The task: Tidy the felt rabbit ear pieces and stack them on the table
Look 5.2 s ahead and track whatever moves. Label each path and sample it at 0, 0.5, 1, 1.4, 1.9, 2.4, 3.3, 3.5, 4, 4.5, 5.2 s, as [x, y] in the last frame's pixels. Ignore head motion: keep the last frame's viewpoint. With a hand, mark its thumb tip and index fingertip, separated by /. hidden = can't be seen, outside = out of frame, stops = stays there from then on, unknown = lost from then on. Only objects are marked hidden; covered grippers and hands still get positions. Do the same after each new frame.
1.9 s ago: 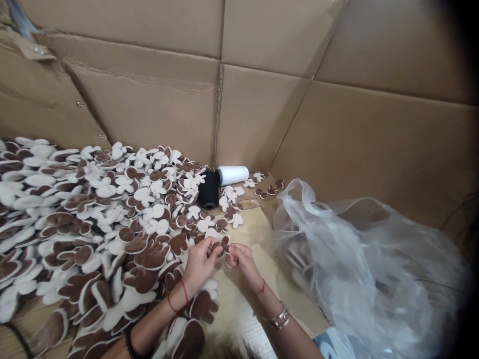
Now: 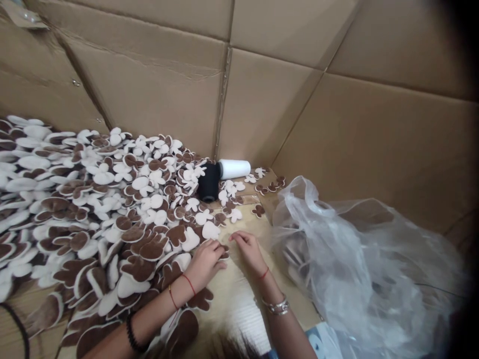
brown and white felt rabbit piece: [223, 252] [220, 249] [220, 247] [222, 246] [218, 247] [218, 248] [217, 242] stops
left hand: [223, 258]/[225, 257] [218, 254]/[219, 253] [217, 252]/[219, 253] [215, 248]/[218, 253] [213, 250]/[217, 254] [214, 251]/[218, 248] [215, 242]/[214, 245] [214, 242]/[213, 246] [215, 244]/[214, 246] stops
right hand: [234, 235]/[231, 242] [222, 249]/[223, 261] [223, 249]/[223, 259] [222, 254]/[217, 259] [220, 256]/[214, 257] [222, 252]/[217, 258] [219, 247]/[220, 260] [219, 249]/[220, 261] [222, 244]/[222, 259] [218, 246]/[221, 262] [220, 243]/[221, 259]

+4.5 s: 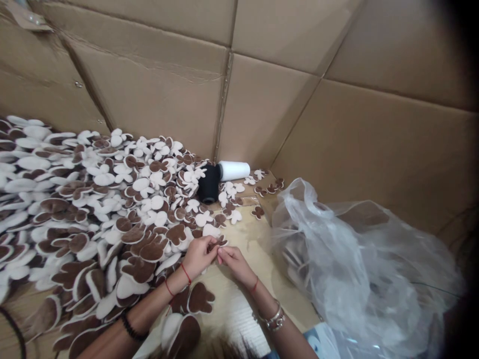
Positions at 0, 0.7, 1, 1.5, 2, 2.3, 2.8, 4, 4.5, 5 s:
brown and white felt rabbit piece: [219, 244] [219, 243] [220, 243] [219, 248] [217, 248] [223, 256] [224, 274] [234, 277] [223, 252] [182, 215]
left hand: [217, 245]/[217, 247] [219, 246]/[218, 248] [220, 248]/[219, 248] [221, 247]/[217, 252] [213, 248]/[214, 251] [217, 256]/[219, 260] [217, 270]/[220, 274] [233, 274]/[232, 275] [219, 256]/[223, 259] [189, 218]/[189, 214]
right hand: [219, 247]/[222, 263] [221, 244]/[221, 261] [220, 245]/[222, 263] [218, 251]/[218, 266] [216, 253]/[219, 266] [223, 254]/[228, 268] [223, 264]/[232, 272] [233, 254]/[242, 266] [222, 256]/[229, 275] [214, 269]/[229, 286]

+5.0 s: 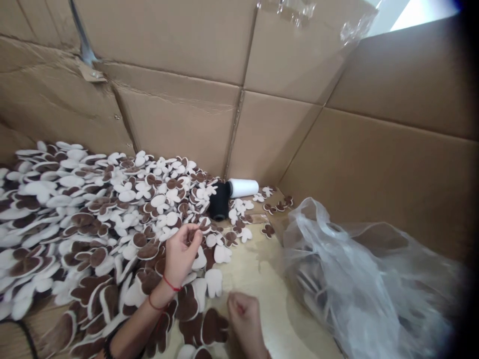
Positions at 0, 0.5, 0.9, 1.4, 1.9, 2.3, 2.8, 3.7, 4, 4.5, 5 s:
brown and white felt rabbit piece: [196, 230] [224, 247] [221, 252] [221, 258] [223, 249] [224, 249] hidden hidden hidden hidden hidden
brown and white felt rabbit piece: [214, 282] [214, 282] [214, 282] [214, 282] [214, 282] [214, 282] [217, 276] [231, 278] [225, 285] [222, 284] [230, 270]
left hand: [203, 233]/[202, 230] [225, 252]/[224, 250] [219, 245]/[220, 245] [223, 251]/[222, 259] [225, 248]/[218, 255] [221, 245]/[216, 254] [215, 285]/[218, 271] [239, 267]/[242, 263] [232, 258]/[234, 262] [215, 281]/[223, 284] [226, 274]/[227, 277]
right hand: [226, 289]/[242, 309] [228, 250]/[230, 258] [228, 255]/[229, 267] [222, 248]/[223, 253] [223, 252]/[224, 258] [229, 251]/[231, 259] [262, 230]/[242, 242] [250, 248]/[224, 268] [237, 251]/[227, 261] [243, 258]/[243, 265] [231, 268]/[229, 276]

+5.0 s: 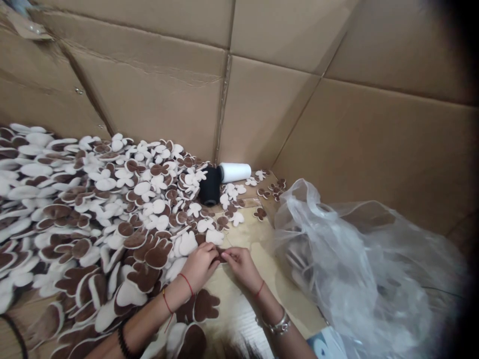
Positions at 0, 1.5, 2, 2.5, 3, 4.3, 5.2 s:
brown and white felt rabbit piece: [222, 255] [222, 254] [220, 248] [223, 252] [216, 254] [225, 269] [222, 267]
left hand: [217, 258]/[219, 261] [216, 257]/[218, 256] [218, 250]/[218, 249] [223, 254]/[221, 254] [218, 251]/[217, 256] [223, 272]/[222, 272] [221, 261]/[221, 263]
right hand: [222, 253]/[220, 261] [226, 249]/[226, 255] [219, 251]/[221, 260] [220, 252]/[226, 261] [221, 253]/[225, 262] [223, 253]/[229, 262] [223, 254]/[231, 262]

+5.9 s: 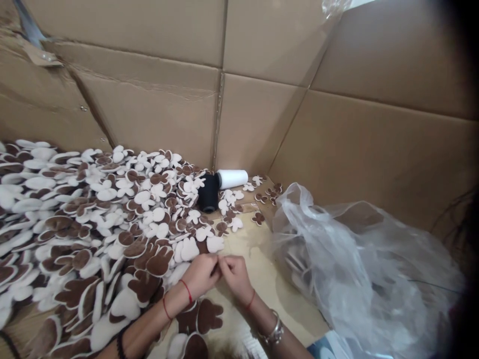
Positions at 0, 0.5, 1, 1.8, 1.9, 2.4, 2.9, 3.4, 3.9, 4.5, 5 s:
brown and white felt rabbit piece: [219, 263] [224, 260] [217, 242] [218, 256] [218, 257] hidden hidden hidden hidden hidden hidden
brown and white felt rabbit piece: [215, 243] [215, 243] hidden hidden hidden [216, 244] [221, 243] [221, 258] stops
left hand: [216, 268]/[219, 272] [227, 254]/[226, 258] [218, 250]/[215, 241] [218, 249]/[220, 251] [217, 247]/[218, 249] [210, 250]/[217, 241] [215, 245]/[219, 246] [215, 265]/[218, 264] [218, 263]/[220, 262] [215, 258]/[219, 257] [215, 258]/[217, 258]
right hand: [217, 260]/[225, 275] [226, 255]/[238, 269] [234, 244]/[236, 258] [224, 253]/[223, 261] [224, 253]/[223, 260] [247, 218]/[239, 222] [233, 236]/[227, 245] [230, 248]/[228, 257] [223, 255]/[218, 264] [222, 254]/[216, 261] [226, 254]/[222, 260]

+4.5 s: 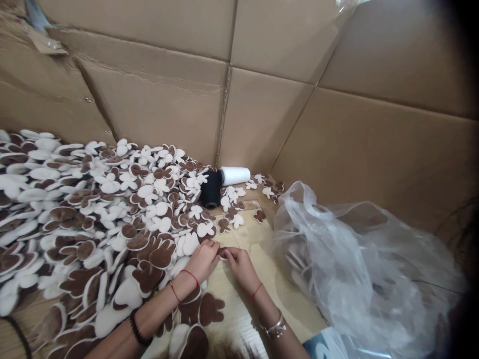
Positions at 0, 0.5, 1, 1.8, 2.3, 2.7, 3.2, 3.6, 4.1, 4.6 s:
brown and white felt rabbit piece: [222, 254] [222, 252] [220, 246] [222, 245] [220, 249] [226, 263] [216, 246] [219, 249] [221, 255] [220, 249]
left hand: [216, 254]/[220, 252] [216, 253]/[218, 254] [217, 247]/[218, 248] [220, 250]/[220, 250] [221, 248]/[217, 252] [221, 264]/[220, 265] [216, 242]/[215, 246] [217, 250]/[218, 253] [217, 257]/[218, 260] [219, 246]/[218, 248]
right hand: [223, 250]/[217, 256] [227, 249]/[223, 256] [221, 250]/[222, 263] [223, 247]/[224, 261] [219, 251]/[217, 264] [223, 253]/[227, 262] [221, 259]/[225, 270] [223, 260]/[229, 270] [223, 253]/[227, 264] [221, 254]/[223, 264]

